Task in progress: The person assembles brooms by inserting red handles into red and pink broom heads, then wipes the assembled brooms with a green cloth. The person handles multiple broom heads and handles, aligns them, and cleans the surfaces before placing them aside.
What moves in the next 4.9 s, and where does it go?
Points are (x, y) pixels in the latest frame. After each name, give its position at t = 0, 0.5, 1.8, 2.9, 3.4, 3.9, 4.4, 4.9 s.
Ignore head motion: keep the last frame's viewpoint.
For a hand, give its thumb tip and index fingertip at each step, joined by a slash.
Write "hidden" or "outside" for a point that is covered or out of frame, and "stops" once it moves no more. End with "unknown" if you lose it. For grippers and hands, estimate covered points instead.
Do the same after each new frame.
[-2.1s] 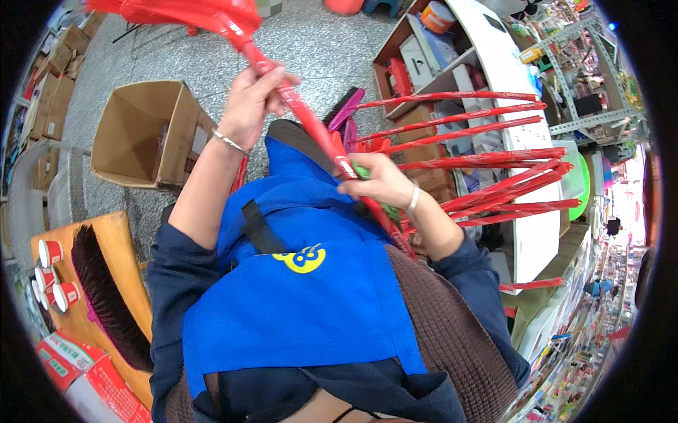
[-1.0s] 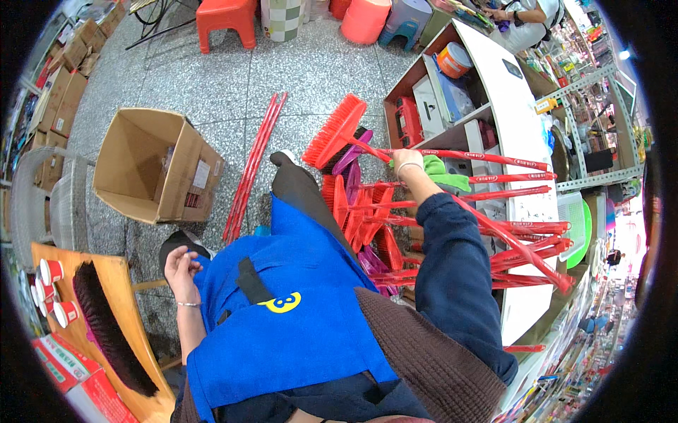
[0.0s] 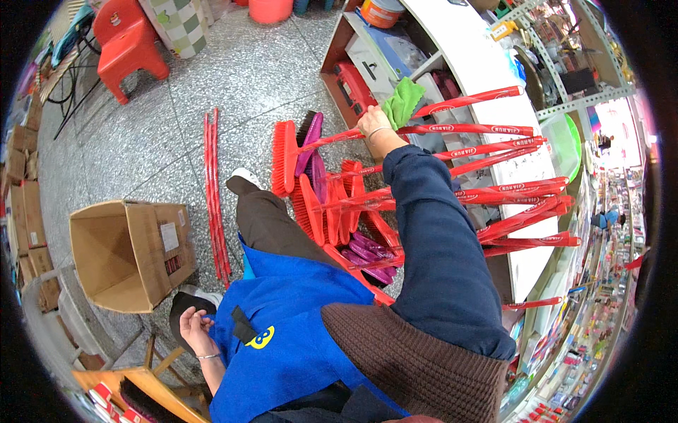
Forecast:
green and gray cloth: (402, 104) (384, 120) (179, 279) (193, 306) (202, 295) (191, 287) (179, 289) (202, 298)
left hand: (194, 312)/(192, 307) (201, 308)/(199, 303) (196, 297)/(185, 281) (182, 317)/(174, 291) (187, 326)/(170, 295) (167, 313)/(149, 296) (149, 322)/(149, 311) (187, 301)/(172, 294)
right hand: (364, 126)/(367, 126) (359, 133)/(359, 130) (184, 285)/(172, 265) (192, 292)/(184, 286) (198, 250)/(191, 247) (200, 243)/(184, 233) (209, 242)/(199, 249) (185, 287)/(174, 264)

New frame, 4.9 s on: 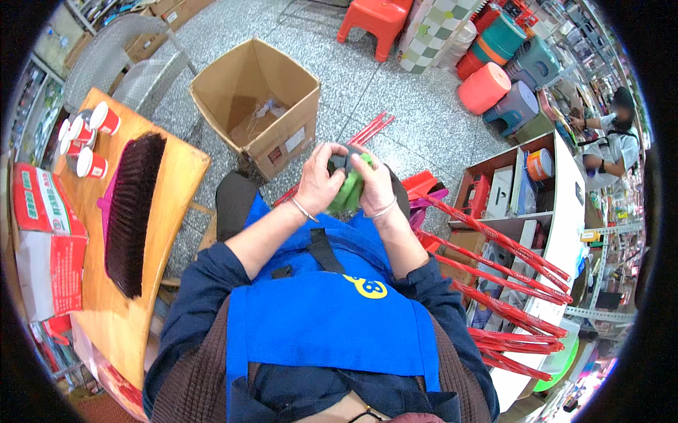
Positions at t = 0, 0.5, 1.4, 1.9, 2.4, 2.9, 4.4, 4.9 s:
green and gray cloth: (347, 180) (326, 204) (346, 207) (335, 211) (335, 208) (371, 164) (603, 138) (536, 83)
red broom handle: (357, 137) (357, 137) (357, 137) (346, 136) (357, 121) (395, 72) (500, 143) (474, 99)
left hand: (338, 169)/(338, 152) (322, 194)/(328, 182) (325, 187)/(323, 186) (321, 183)/(318, 176) (333, 174)/(329, 173) (356, 137)/(348, 139) (356, 172)/(349, 169) (394, 152)/(386, 146)
right hand: (354, 160)/(354, 145) (318, 198)/(318, 186) (340, 207)/(344, 199) (334, 213)/(334, 207) (334, 206)/(335, 203) (380, 158)/(383, 157) (616, 136)/(617, 141) (557, 74)/(552, 72)

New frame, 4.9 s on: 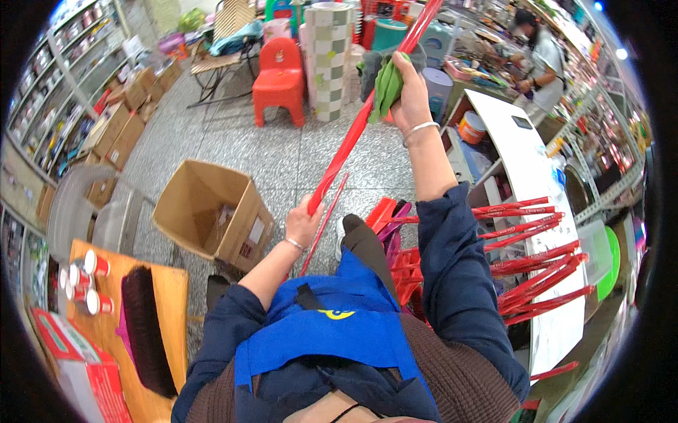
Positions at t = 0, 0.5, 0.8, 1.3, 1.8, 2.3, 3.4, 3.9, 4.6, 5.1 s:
green and gray cloth: (385, 79) (297, 156) (261, 156) (305, 147) (387, 178) (344, 252) (355, 212) (326, 215) (345, 232) (324, 198)
red broom handle: (358, 125) (326, 117) (242, 130) (201, 171) (143, 177) (336, 151) (238, 183) (204, 171) (313, 211) (305, 212)
left hand: (322, 204)/(314, 203) (296, 192)/(287, 182) (212, 131)/(216, 109) (63, 187)/(80, 196) (71, 180)/(82, 202) (320, 162)/(316, 150) (264, 192)/(261, 190) (205, 181)/(203, 184) (272, 232)/(270, 224) (280, 243)/(269, 236)
right hand: (395, 57)/(393, 58) (284, 154)/(295, 142) (254, 172)/(258, 149) (313, 145)/(310, 136) (381, 181)/(383, 173) (340, 243)/(334, 239) (352, 218)/(363, 208) (329, 223)/(330, 208) (333, 209)/(330, 202) (327, 171)/(323, 155)

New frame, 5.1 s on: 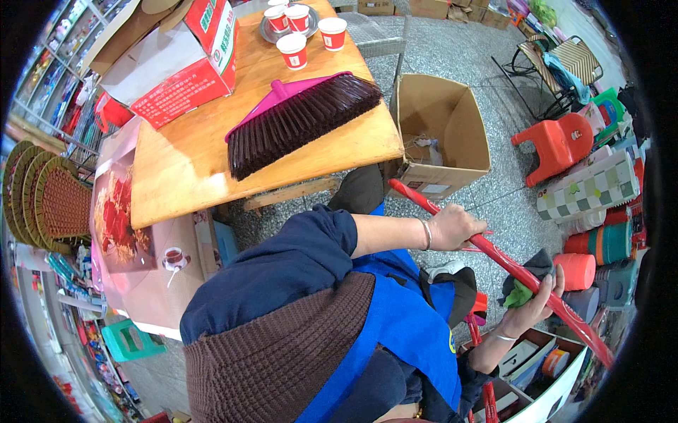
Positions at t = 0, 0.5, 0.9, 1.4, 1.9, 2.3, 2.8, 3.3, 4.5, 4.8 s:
green and gray cloth: (525, 281) (565, 279) (565, 275) (563, 275) (562, 265) (522, 249) (502, 252) (510, 284) (502, 281) (500, 282)
red broom handle: (502, 260) (571, 294) (573, 296) (578, 301) (596, 283) (566, 203) (523, 185) (448, 171) stops
pink broom head with dark bristles: (299, 119) (324, 112) (296, 117) (294, 115) (300, 84) (377, 59) (401, 18) outside outside outside
left hand: (469, 245)/(474, 232) (324, 98)/(320, 79) (300, 89)/(297, 69) (303, 90)/(287, 74) (282, 61)/(282, 47) (317, 37)/(321, 29) (358, 10)/(359, 10) outside outside outside
right hand: (551, 280)/(558, 267) (572, 277)/(579, 272) (565, 274)/(575, 269) (559, 279)/(569, 274) (557, 272)/(567, 264) (525, 257)/(529, 251) (504, 260)/(511, 259) (473, 263)/(477, 260) (465, 261)/(469, 258) (461, 262)/(467, 260)

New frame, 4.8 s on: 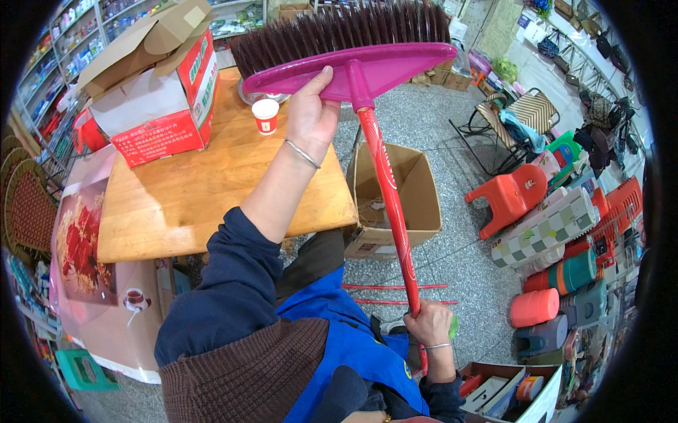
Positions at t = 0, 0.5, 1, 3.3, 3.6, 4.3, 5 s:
green and gray cloth: (452, 327) (401, 323) (399, 319) (449, 273) (412, 300) (470, 300) (484, 320)
red broom handle: (400, 238) (406, 242) (410, 242) (435, 223) (415, 263) (447, 292) (421, 284)
pink broom head with dark bristles: (345, 56) (346, 60) (356, 51) outside (463, 99) (497, 206) (470, 246)
left hand: (327, 67)/(321, 60) (336, 73)/(330, 62) (336, 70)/(335, 59) outside (470, 117)/(481, 130) (486, 228)/(491, 237) (450, 267)/(457, 270)
right hand: (413, 313)/(418, 311) (405, 326)/(408, 315) (404, 323)/(413, 294) (414, 254)/(420, 250) (380, 285)/(389, 283) (477, 293)/(495, 271) (510, 304)/(512, 303)

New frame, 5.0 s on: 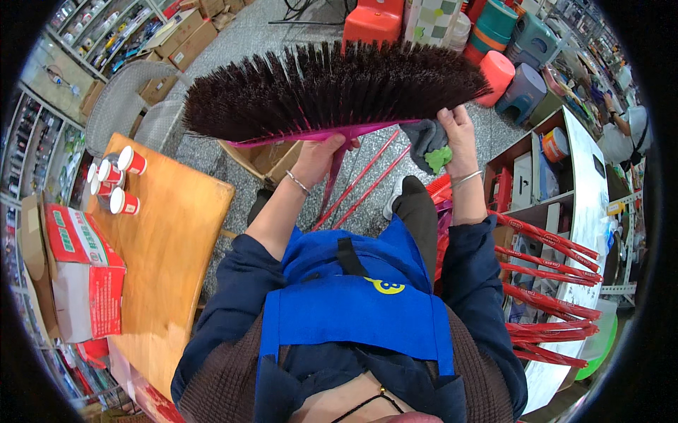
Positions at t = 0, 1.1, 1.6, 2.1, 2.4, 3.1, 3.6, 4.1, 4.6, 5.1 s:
green and gray cloth: (428, 145) (394, 252) (400, 206) (386, 207) (377, 208) (426, 185) (396, 215) (382, 220) (415, 194) (414, 181)
red broom handle: (333, 178) (365, 151) (350, 139) (351, 145) (348, 144) (342, 144) (319, 135) (338, 138) (342, 159) (326, 162)
pink broom head with dark bristles: (334, 103) (399, 108) (391, 105) (397, 130) (352, 113) (352, 93) (323, 79) (378, 113) (328, 121) (328, 115)
left hand: (340, 136)/(351, 131) (383, 151)/(378, 140) (365, 140)/(364, 131) (370, 149)/(370, 134) (375, 150)/(375, 146) (360, 147)/(358, 145) (341, 132)/(338, 130) (354, 141)/(352, 129) (362, 164)/(363, 161) (346, 164)/(344, 162)
right hand: (437, 107)/(440, 103) (386, 238)/(383, 227) (406, 190)/(409, 173) (417, 186)/(435, 154) (374, 194)/(399, 135) (429, 157)/(448, 131) (390, 199)/(391, 177) (382, 205)/(387, 179) (415, 170)/(438, 134) (416, 158)/(423, 134)

